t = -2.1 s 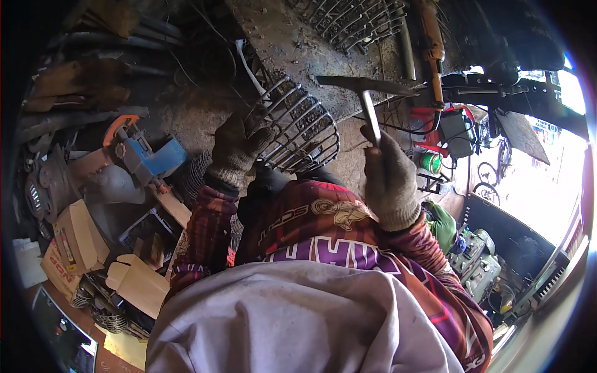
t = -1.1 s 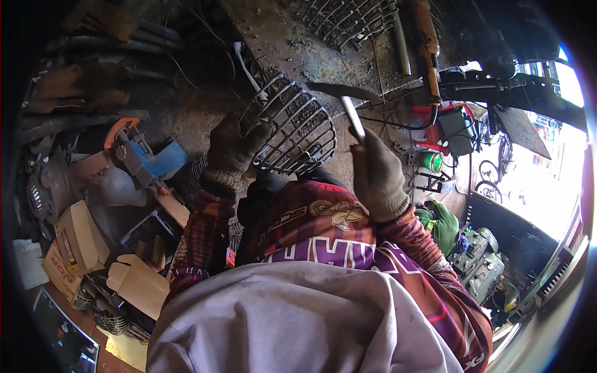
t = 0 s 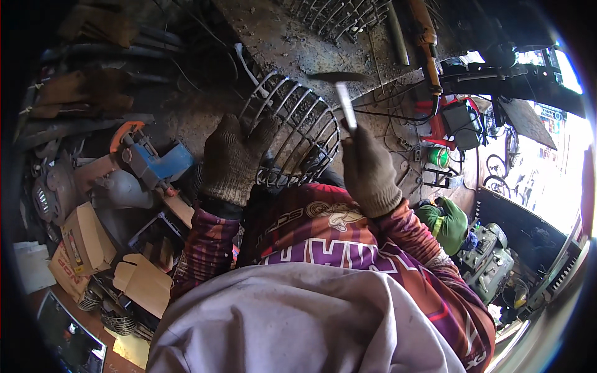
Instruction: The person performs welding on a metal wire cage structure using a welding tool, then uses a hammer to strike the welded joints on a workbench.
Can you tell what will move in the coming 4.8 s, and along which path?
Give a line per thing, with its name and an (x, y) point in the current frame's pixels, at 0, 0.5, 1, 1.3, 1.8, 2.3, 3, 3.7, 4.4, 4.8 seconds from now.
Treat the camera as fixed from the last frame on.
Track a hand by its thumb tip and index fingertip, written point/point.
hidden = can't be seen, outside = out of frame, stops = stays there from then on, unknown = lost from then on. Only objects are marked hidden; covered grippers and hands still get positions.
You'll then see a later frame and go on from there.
metal chipping hammer: (345, 101) (351, 99) (339, 103) (331, 102) (332, 100) (333, 100) (330, 102) (330, 97) (334, 89) (320, 91)
right hand: (346, 143)/(350, 127) (344, 145)/(346, 130) (341, 145)/(346, 127) (344, 143)/(348, 125) (341, 143)/(345, 122) (344, 141)/(350, 117) (341, 142)/(345, 120) (344, 137)/(349, 114) (339, 132)/(345, 111) (334, 132)/(340, 108)

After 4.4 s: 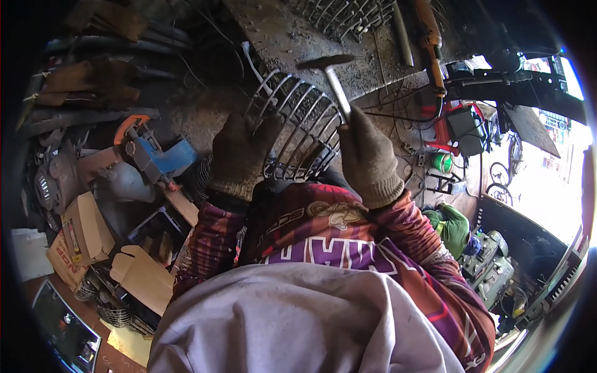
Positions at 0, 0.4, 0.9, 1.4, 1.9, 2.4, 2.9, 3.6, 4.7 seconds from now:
welded wire cage: (297, 123) (294, 123) (295, 118) (282, 124) (288, 120) (284, 132) (293, 131) (293, 130) (283, 114)
metal chipping hammer: (337, 87) (322, 88) (372, 76) (400, 96) (391, 102) (359, 112) (354, 112) (360, 109) (382, 105)
left hand: (276, 120)/(253, 129) (276, 122)/(254, 122) (277, 128)/(254, 125) (230, 136)/(224, 130) (233, 134)/(222, 124) (254, 127)/(241, 126) (266, 123)/(250, 126) (262, 120)/(253, 122) (251, 104)/(224, 116)
right hand: (341, 129)/(347, 108) (336, 129)/(343, 106) (365, 118)/(361, 103) (391, 126)/(382, 113) (384, 132)/(376, 119) (365, 145)/(359, 132) (355, 147)/(355, 125) (359, 141)/(357, 118) (374, 134)/(366, 123)

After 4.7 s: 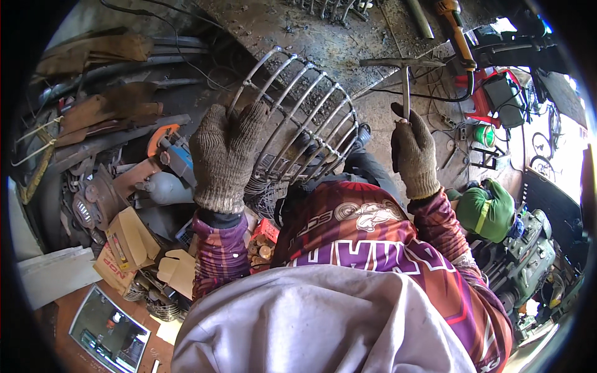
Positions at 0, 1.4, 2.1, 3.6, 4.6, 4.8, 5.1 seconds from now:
metal chipping hammer: (406, 88) (398, 88) (401, 94) (361, 93) (388, 77) (366, 85) (366, 83)
left hand: (258, 114)/(235, 128) (227, 106)/(216, 97) (259, 110)/(248, 115) (270, 94)/(265, 89) (269, 97)/(265, 90) (271, 98)/(266, 93) (269, 98)/(267, 96)
right hand: (401, 122)/(392, 109) (395, 121)/(386, 110) (398, 126)/(389, 114) (384, 109)/(382, 86) (386, 117)/(386, 91) (378, 118)/(379, 90) (379, 117)/(380, 91)

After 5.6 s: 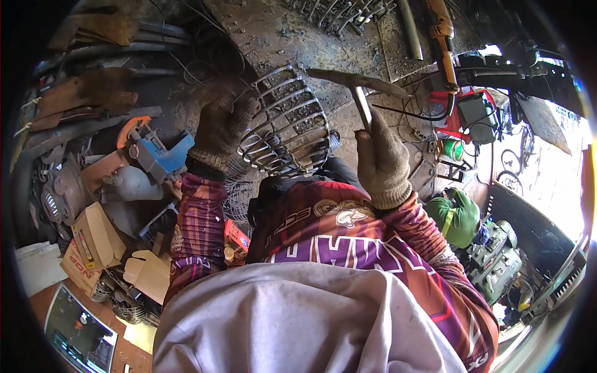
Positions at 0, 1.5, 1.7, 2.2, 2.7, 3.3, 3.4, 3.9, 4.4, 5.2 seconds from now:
metal chipping hammer: (361, 103) (360, 69) (352, 74) (357, 75) (367, 65) (332, 71) (325, 72) (341, 67) (379, 107) (358, 117)
left hand: (252, 101)/(250, 88) (252, 101)/(248, 88) (252, 101)/(249, 90) (248, 102)/(246, 88) (248, 101)/(247, 87) (252, 101)/(247, 100) (250, 99)/(245, 96) (250, 100)/(249, 91) (244, 99)/(236, 92) (233, 110)/(234, 89)
right hand: (360, 134)/(361, 105) (357, 115)/(361, 88) (353, 116)/(352, 92) (347, 118)/(343, 103) (352, 110)/(355, 85) (338, 121)/(344, 89) (338, 118)/(344, 84) (353, 114)/(357, 87) (378, 144)/(376, 123) (366, 152)/(371, 123)

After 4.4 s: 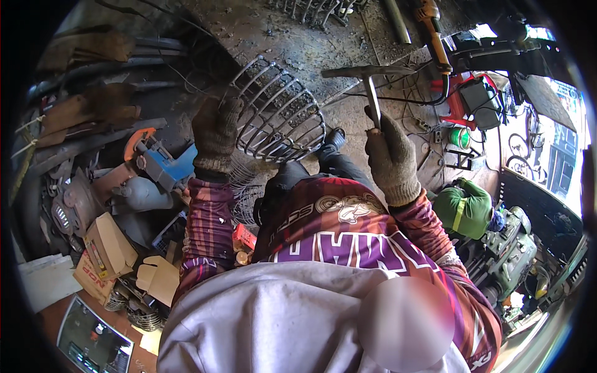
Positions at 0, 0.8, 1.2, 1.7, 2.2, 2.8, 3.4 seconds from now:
metal chipping hammer: (371, 94) (349, 106) (380, 99) (359, 113) (352, 110) (360, 130) (359, 119)
left hand: (238, 101)/(231, 96) (231, 114)/(230, 94) (217, 113)/(219, 97) (207, 107)/(216, 95) (220, 108)/(221, 97) (206, 107)/(216, 92) (204, 106)/(218, 94)
right hand: (374, 132)/(370, 111) (362, 140)/(364, 111) (377, 137)/(379, 111) (362, 141)/(364, 112) (362, 140)/(365, 111) (365, 152)/(367, 125) (366, 149)/(368, 123)

